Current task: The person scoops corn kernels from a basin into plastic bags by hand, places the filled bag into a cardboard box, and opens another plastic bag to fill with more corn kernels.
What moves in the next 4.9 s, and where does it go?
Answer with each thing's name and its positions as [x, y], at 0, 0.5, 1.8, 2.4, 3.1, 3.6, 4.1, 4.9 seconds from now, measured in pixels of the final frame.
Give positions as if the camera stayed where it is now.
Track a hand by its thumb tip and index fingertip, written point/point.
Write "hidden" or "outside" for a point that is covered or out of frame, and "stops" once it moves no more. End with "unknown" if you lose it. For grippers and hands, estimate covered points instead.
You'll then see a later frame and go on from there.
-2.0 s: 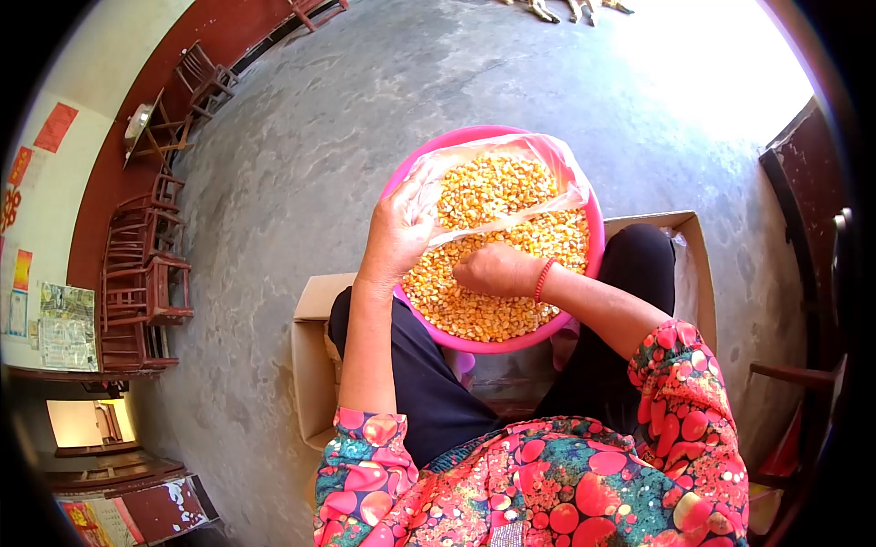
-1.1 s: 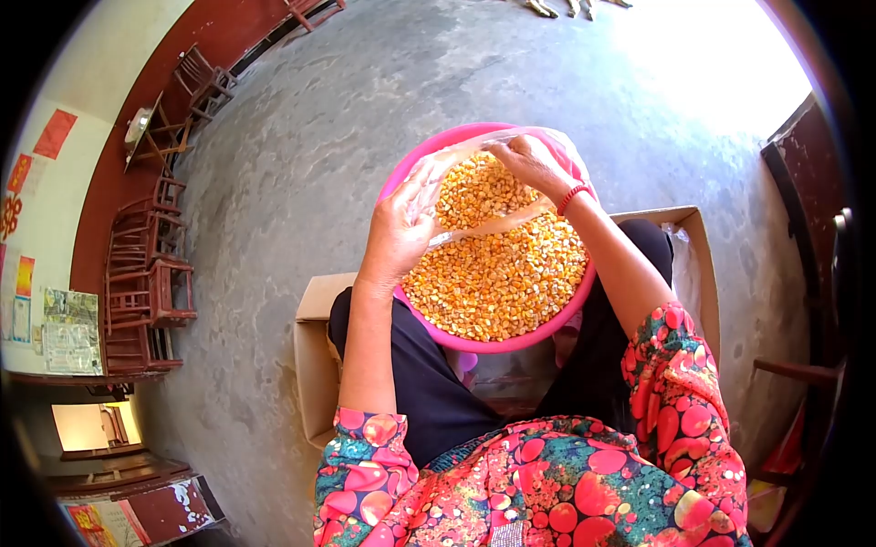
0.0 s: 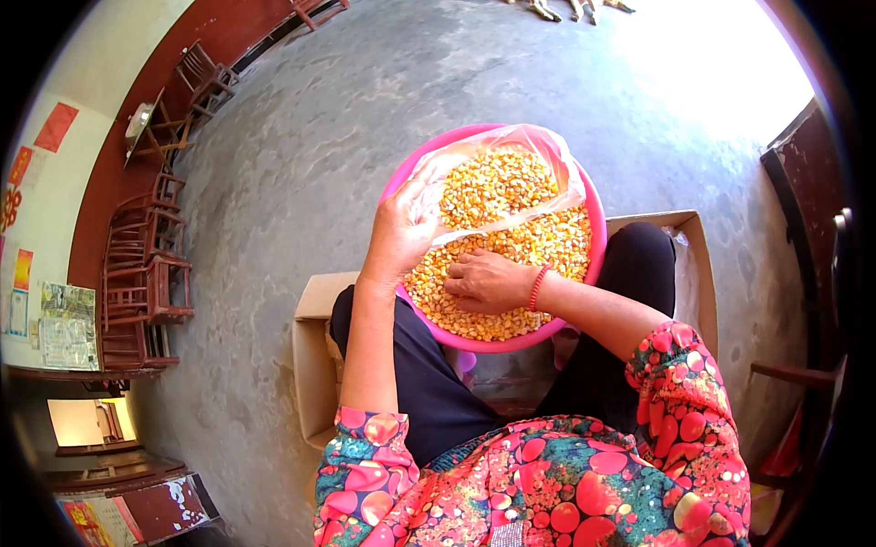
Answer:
right hand: [461, 305]/[456, 291] [453, 296]/[465, 290] [486, 174]/[480, 173] [460, 308]/[448, 294] [447, 275]/[448, 278] [460, 193]/[462, 211] [481, 170]/[483, 176] [458, 301]/[458, 291]

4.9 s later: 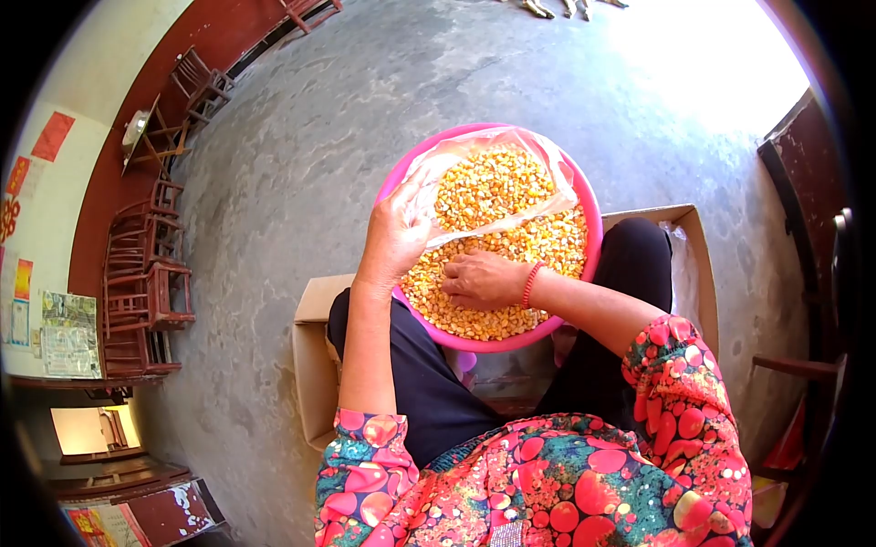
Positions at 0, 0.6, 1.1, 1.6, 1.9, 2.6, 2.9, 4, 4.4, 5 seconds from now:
left hand: [420, 215]/[427, 167] [421, 214]/[430, 166] [426, 210]/[429, 165] [418, 215]/[432, 159] [434, 229]/[440, 190] [432, 232]/[442, 199] [444, 235]/[448, 205] [438, 235]/[437, 200] stops
right hand: [455, 301]/[455, 291] [446, 286]/[452, 284] [476, 161]/[478, 169] [485, 173]/[488, 176] [488, 191]/[489, 193] [441, 290]/[434, 282] [451, 291]/[451, 284] [479, 157]/[481, 176] [472, 180]/[471, 184] [456, 295]/[448, 287]

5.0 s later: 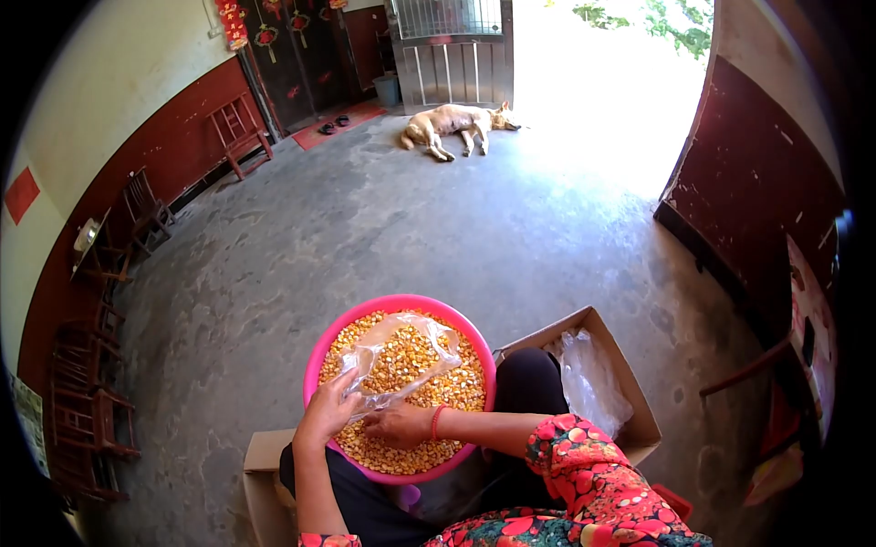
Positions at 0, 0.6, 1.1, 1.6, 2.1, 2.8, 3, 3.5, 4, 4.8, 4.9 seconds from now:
clear plastic bag of corn kernels: [401, 360] [402, 358] [401, 352] [400, 360] [394, 360] [388, 358] [387, 358] [388, 353] [381, 359] stops
left hand: [356, 396]/[355, 369] [359, 397]/[356, 370] [357, 396]/[357, 370] [359, 397]/[357, 371] [349, 394]/[348, 365] [342, 383]/[339, 349] [335, 379]/[332, 342] [343, 383]/[338, 352] [337, 385]/[338, 352] [306, 374]/[318, 356] [306, 371]/[316, 357]
right hand: [383, 442]/[376, 437] [375, 439]/[379, 433] [369, 396]/[374, 406] [376, 363]/[376, 367] [374, 439]/[366, 440] [382, 443]/[384, 439] [378, 442]/[385, 439] [364, 411]/[367, 417] [382, 353]/[377, 347] [399, 366]/[404, 364] [406, 371]/[411, 369]

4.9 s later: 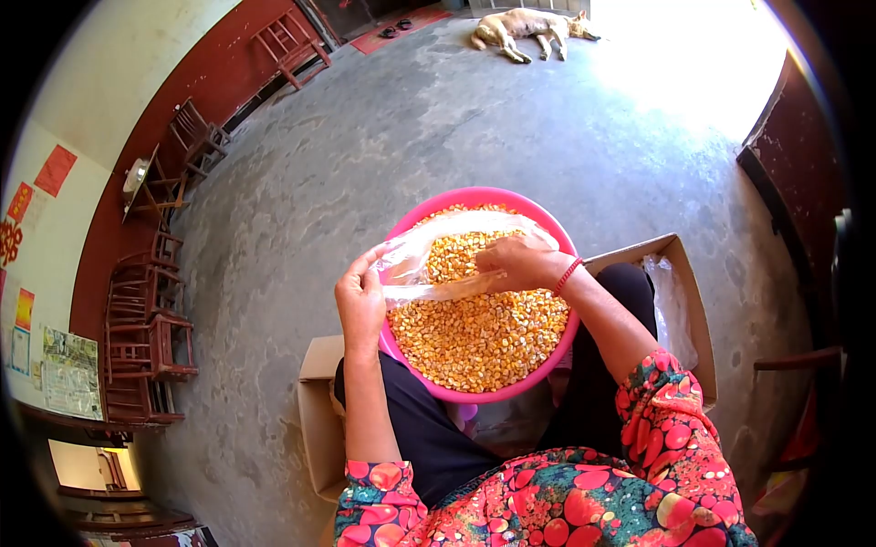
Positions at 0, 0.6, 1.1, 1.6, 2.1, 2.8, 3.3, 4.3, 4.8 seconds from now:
clear plastic bag of corn kernels: [457, 256] [457, 255] [457, 265] [460, 259] [441, 243] [439, 255] [438, 260] [458, 273] [468, 298]
left hand: [372, 270]/[385, 253] [374, 252]/[370, 225] [398, 269]/[402, 260] [426, 287]/[418, 277] [362, 250]/[378, 257] [354, 253]/[363, 261] [366, 258]/[355, 232] [467, 319]/[433, 239] [475, 283]/[479, 274]
right hand: [488, 274]/[493, 272] [494, 242]/[490, 235] [480, 256]/[468, 247] [500, 231]/[477, 195] [497, 217]/[471, 177] [499, 211]/[492, 191] [493, 215]/[482, 230] [460, 306]/[432, 301] [460, 291]/[426, 272]

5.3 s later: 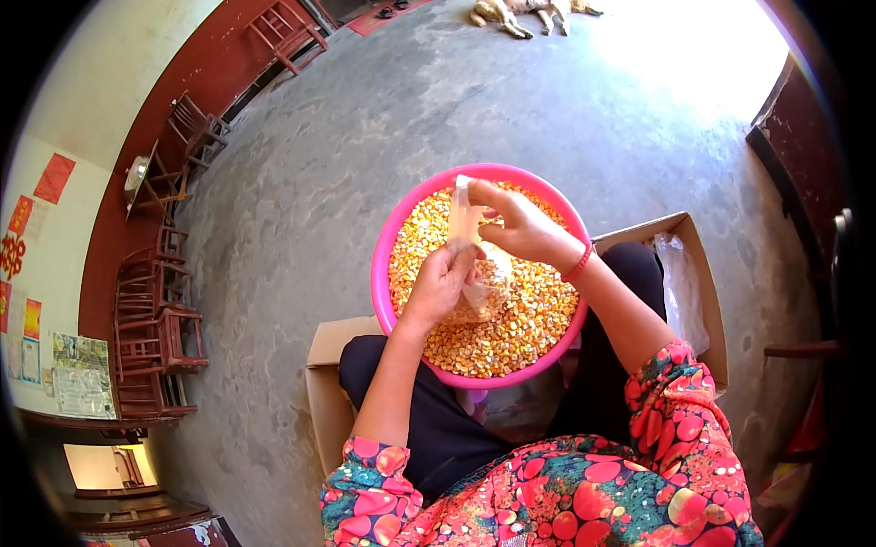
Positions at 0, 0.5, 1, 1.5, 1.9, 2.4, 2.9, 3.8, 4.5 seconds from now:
clear plastic bag of corn kernels: [474, 278] [471, 281] [461, 287] [467, 283] [471, 283] [468, 291] [472, 281] [450, 285] [455, 288]
left hand: [477, 253]/[480, 257] [455, 244]/[462, 257] [462, 252]/[468, 245] [475, 261]/[477, 240] [464, 309]/[429, 235] [500, 290]/[498, 237] [467, 243]/[480, 240] [407, 229]/[438, 233] [462, 261]/[437, 212]
right hand: [481, 221]/[463, 183] [494, 235]/[477, 192] [471, 334]/[436, 276] [446, 302]/[443, 293] [460, 267]/[453, 265] [452, 308]/[445, 294] [486, 253]/[467, 202] [468, 315]/[445, 250] [451, 272]/[444, 264]

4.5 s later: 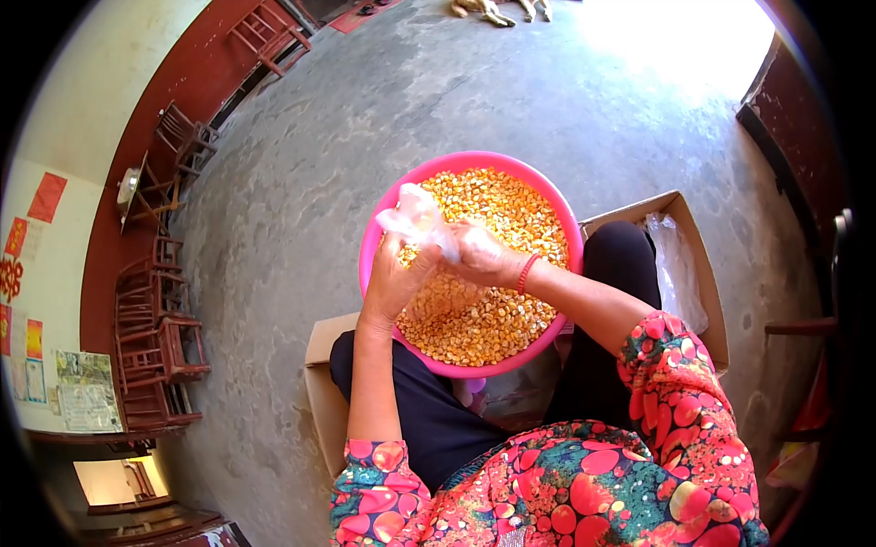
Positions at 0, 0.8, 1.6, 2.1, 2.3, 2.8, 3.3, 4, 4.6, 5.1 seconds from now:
clear plastic bag of corn kernels: [439, 276] [458, 236] [460, 255] [457, 253] [439, 251] [437, 253] [458, 267] [460, 271] [464, 251] [457, 266]
left hand: [442, 248]/[416, 201] [411, 219]/[424, 197] [467, 246]/[461, 222] [413, 218]/[445, 212] [375, 222]/[403, 213] [377, 226]/[402, 221] [425, 225]/[453, 220] [434, 225]/[453, 224] [473, 275]/[443, 229] [483, 257]/[470, 227]
right hand: [436, 261]/[428, 253] [463, 181]/[450, 191] [439, 252]/[423, 224] [459, 202]/[448, 190] [457, 208]/[436, 192] [446, 257]/[435, 222] [464, 268]/[441, 225] [438, 281]/[429, 269] [445, 211]/[448, 229] [438, 248]/[440, 248]

